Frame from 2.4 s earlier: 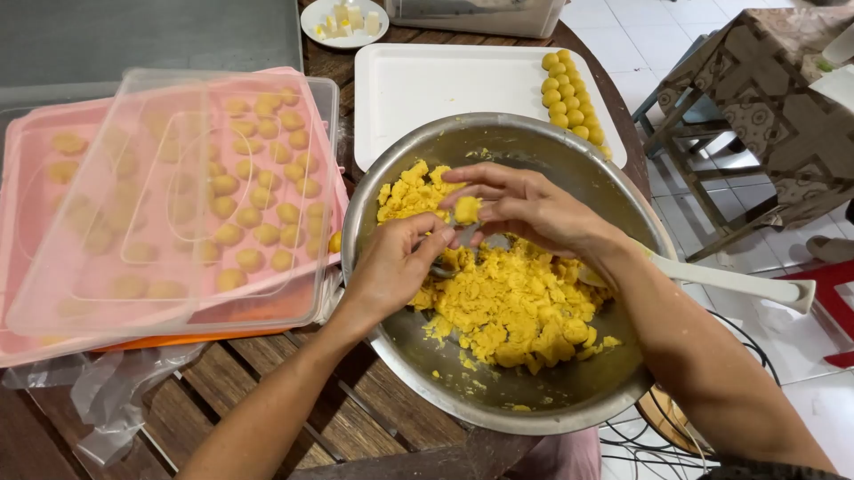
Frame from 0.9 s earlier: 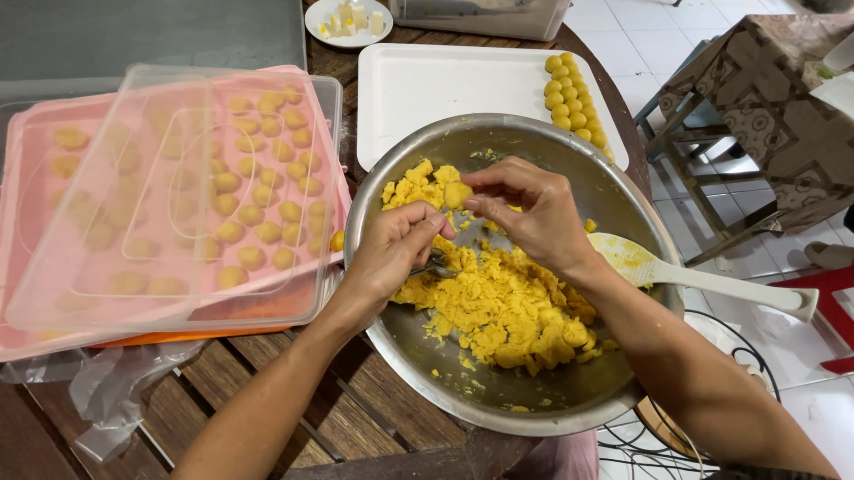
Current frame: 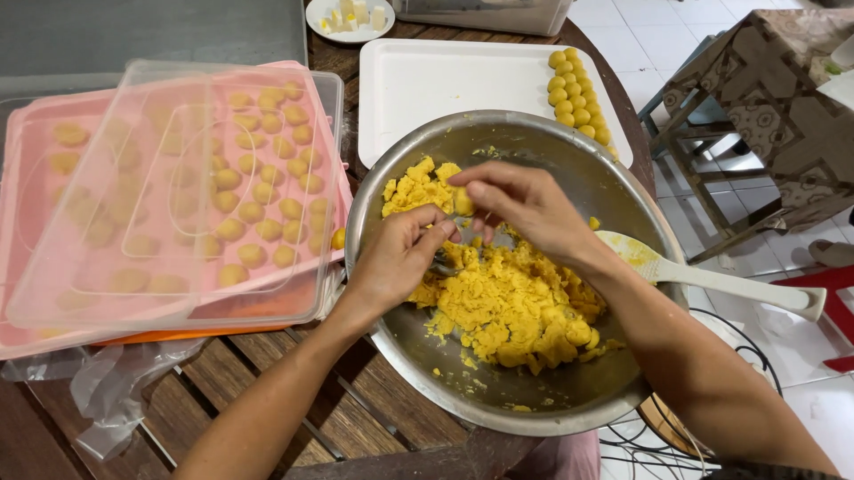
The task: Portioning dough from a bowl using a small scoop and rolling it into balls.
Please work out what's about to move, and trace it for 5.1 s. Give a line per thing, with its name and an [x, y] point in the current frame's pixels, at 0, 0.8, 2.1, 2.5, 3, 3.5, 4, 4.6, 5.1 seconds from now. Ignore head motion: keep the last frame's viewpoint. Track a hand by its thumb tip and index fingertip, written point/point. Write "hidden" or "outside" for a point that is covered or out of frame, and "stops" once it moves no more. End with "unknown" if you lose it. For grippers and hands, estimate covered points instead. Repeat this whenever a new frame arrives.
right hand: [471, 190]/[453, 184] [491, 177]/[449, 190] [479, 180]/[447, 198] [479, 199]/[449, 193] [449, 203]/[432, 170] [477, 181]/[436, 186] [476, 205]/[449, 193] [485, 195]/[476, 190] [477, 255]/[474, 254]

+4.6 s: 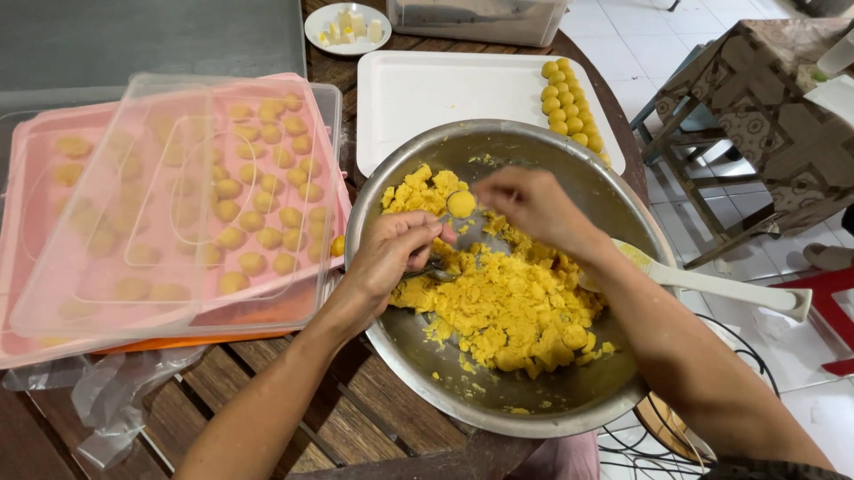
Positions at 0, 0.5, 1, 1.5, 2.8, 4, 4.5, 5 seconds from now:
yellow dough ball: [460, 204] [461, 204] [458, 209] [460, 206] [473, 210] [475, 225] [468, 217] [467, 212]
left hand: [434, 226]/[453, 243] [434, 227]/[453, 245] [433, 230]/[453, 246] [437, 227]/[455, 243] [451, 236]/[461, 257] [453, 242]/[455, 267] [445, 232]/[457, 253] [441, 234]/[455, 250]
right hand: [482, 200]/[473, 196] [475, 260]/[472, 259] [483, 194]/[483, 182] [478, 189]/[466, 180] [446, 199]/[447, 225] [458, 197]/[446, 231] [460, 199]/[438, 214] [457, 221]/[447, 200]

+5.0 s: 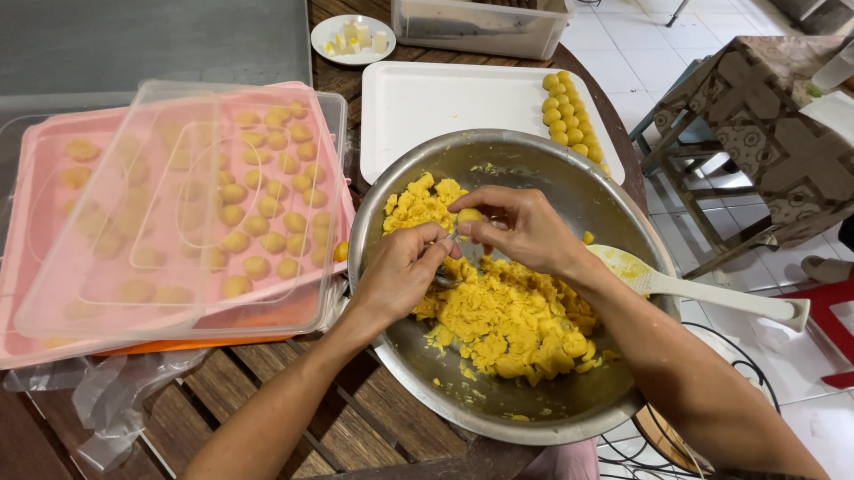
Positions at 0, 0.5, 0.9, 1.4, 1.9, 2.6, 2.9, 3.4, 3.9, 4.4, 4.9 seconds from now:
metal measuring spoon set: [444, 261] [448, 260] [446, 258] [446, 260] [445, 256] [446, 259] [443, 253] [440, 270] [436, 286] stops
yellow dough ball: [470, 220] [474, 225] [470, 222] [473, 227] [474, 227] [483, 212] [487, 205] [505, 201] [507, 185] [490, 188] [488, 197]
left hand: [444, 242]/[457, 258] [447, 250]/[451, 273] [443, 252]/[445, 275] [447, 249]/[454, 270] [449, 261]/[450, 282] [441, 259]/[443, 280] [437, 255]/[441, 278] [456, 253]/[456, 243] [297, 312]/[299, 263] [295, 335]/[298, 265] [287, 306]/[282, 260]
right hand: [459, 229]/[450, 208] [467, 232]/[455, 220] [463, 233]/[445, 221] [463, 233]/[449, 222] [464, 232]/[452, 224] [459, 234]/[450, 230] [469, 213]/[458, 203] [491, 206]/[477, 206] [495, 193]/[482, 183] [473, 140]/[477, 197] [483, 149]/[466, 185]

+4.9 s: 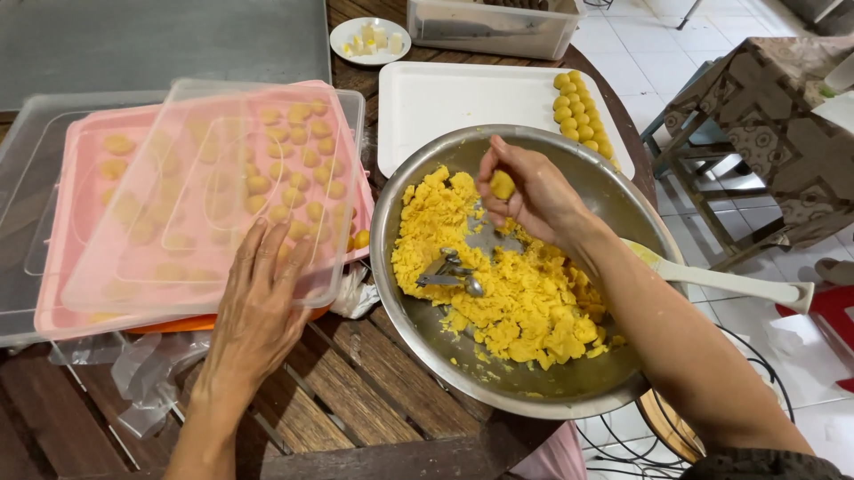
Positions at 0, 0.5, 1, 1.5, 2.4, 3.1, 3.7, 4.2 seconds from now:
yellow dough ball: [502, 185] [488, 185] hidden hidden [484, 192] [489, 189] [406, 149] [289, 198]
clear plastic lid: [213, 197] [214, 195] [215, 193] [214, 189] [212, 183] [199, 172] [188, 166] [173, 173]
left hand: [310, 288]/[307, 243] [305, 276]/[288, 244] [304, 273]/[281, 244] [293, 268]/[275, 243] [265, 262]/[258, 235] [248, 257]/[227, 226] [214, 253]/[195, 221] [184, 262]/[165, 223]
right hand: [497, 139]/[481, 174] [477, 161]/[469, 182] [461, 173]/[470, 199] [468, 170]/[471, 185] [465, 168]/[465, 196] [473, 135]/[475, 202] [388, 163]/[385, 159] [282, 213]/[267, 206]

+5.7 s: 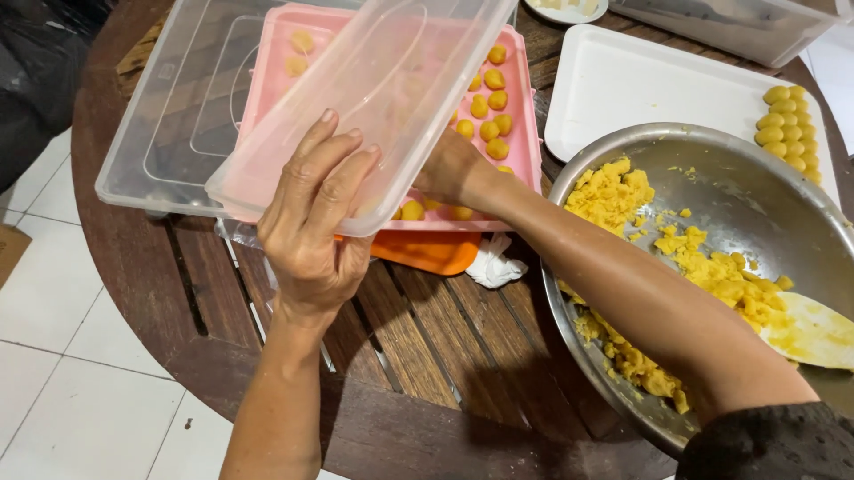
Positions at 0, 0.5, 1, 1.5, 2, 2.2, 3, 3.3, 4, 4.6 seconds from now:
yellow dough ball: hidden hidden [524, 98] [575, 117] [619, 134] [640, 142] [656, 173] [654, 166] [649, 148] [636, 176]
clear plastic lid: [364, 112] [371, 110] [373, 111] [379, 107] stops
left hand: [374, 202]/[372, 154] [369, 222]/[374, 153] [368, 204]/[377, 156] [400, 195]/[395, 162] [403, 199]/[396, 165] [399, 201]/[395, 168] [397, 210]/[395, 169] [404, 210]/[393, 168] [406, 222]/[391, 168] [399, 219]/[388, 170]
right hand: [402, 169]/[401, 162] [403, 144]/[404, 146] [510, 89]/[507, 99] [602, 150]/[598, 152] [659, 90]/[650, 156] [614, 150]/[615, 132] [644, 102]/[634, 173] [626, 129]/[609, 148] [649, 104]/[630, 162] [612, 118]/[620, 174]

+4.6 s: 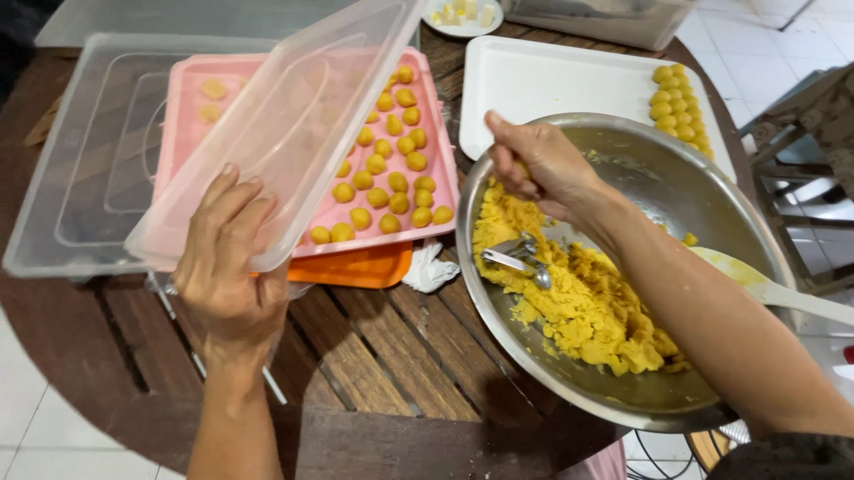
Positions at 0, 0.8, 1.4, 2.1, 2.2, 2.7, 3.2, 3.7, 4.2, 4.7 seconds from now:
metal measuring spoon set: [516, 259] [516, 259] [516, 259] [516, 259] [516, 259] [535, 258] [546, 235] [554, 234] [553, 233] [557, 227]
yellow dough ball: [522, 168] [359, 183] hidden hidden hidden hidden hidden hidden hidden hidden
clear plastic lid: [280, 135] [279, 147] [293, 148] [313, 161] stops
left hand: [280, 243]/[271, 199] [256, 248]/[252, 203] [266, 229]/[283, 200] [490, 271]/[501, 229] [526, 274]/[536, 241] [540, 263]/[533, 258] [551, 240]/[545, 247] [562, 240]/[559, 252] [566, 239]/[564, 250] [561, 236]/[563, 243]
right hand: [491, 119]/[507, 168] [353, 201]/[338, 176] [352, 190]/[341, 175] [582, 271]/[570, 254] [572, 271]/[564, 244] [569, 267]/[560, 262] [599, 233]/[590, 213] [598, 233]/[583, 191] [592, 227]/[571, 207] [608, 217]/[603, 204]

